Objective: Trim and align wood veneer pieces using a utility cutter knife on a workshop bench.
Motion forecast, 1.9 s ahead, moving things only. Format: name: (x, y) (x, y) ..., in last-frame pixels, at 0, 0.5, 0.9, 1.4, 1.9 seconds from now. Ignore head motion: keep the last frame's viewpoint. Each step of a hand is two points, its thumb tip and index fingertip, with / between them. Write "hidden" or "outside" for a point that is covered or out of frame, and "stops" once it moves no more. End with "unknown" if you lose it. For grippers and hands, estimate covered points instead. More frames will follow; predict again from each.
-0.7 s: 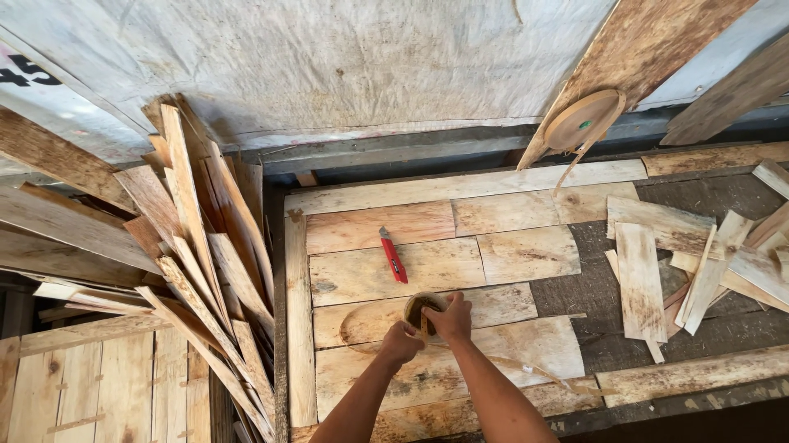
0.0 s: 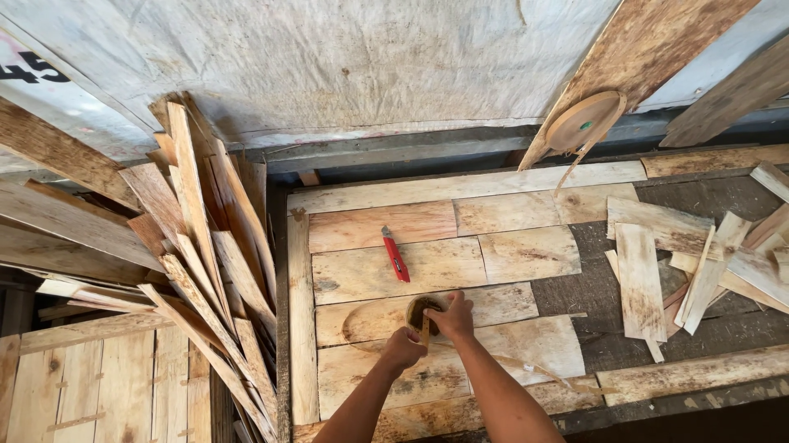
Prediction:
short strip of brown paper tape: (425, 327) (424, 321) (424, 318) (415, 313) (363, 283)
left hand: (425, 352)/(415, 342) (423, 343)/(420, 332) (422, 342)/(420, 329) (411, 337)/(404, 330) (364, 306)/(365, 306)
right hand: (426, 313)/(452, 296) (432, 300)/(451, 291) (432, 309)/(434, 303) (417, 292)/(421, 290) (361, 259)/(364, 257)

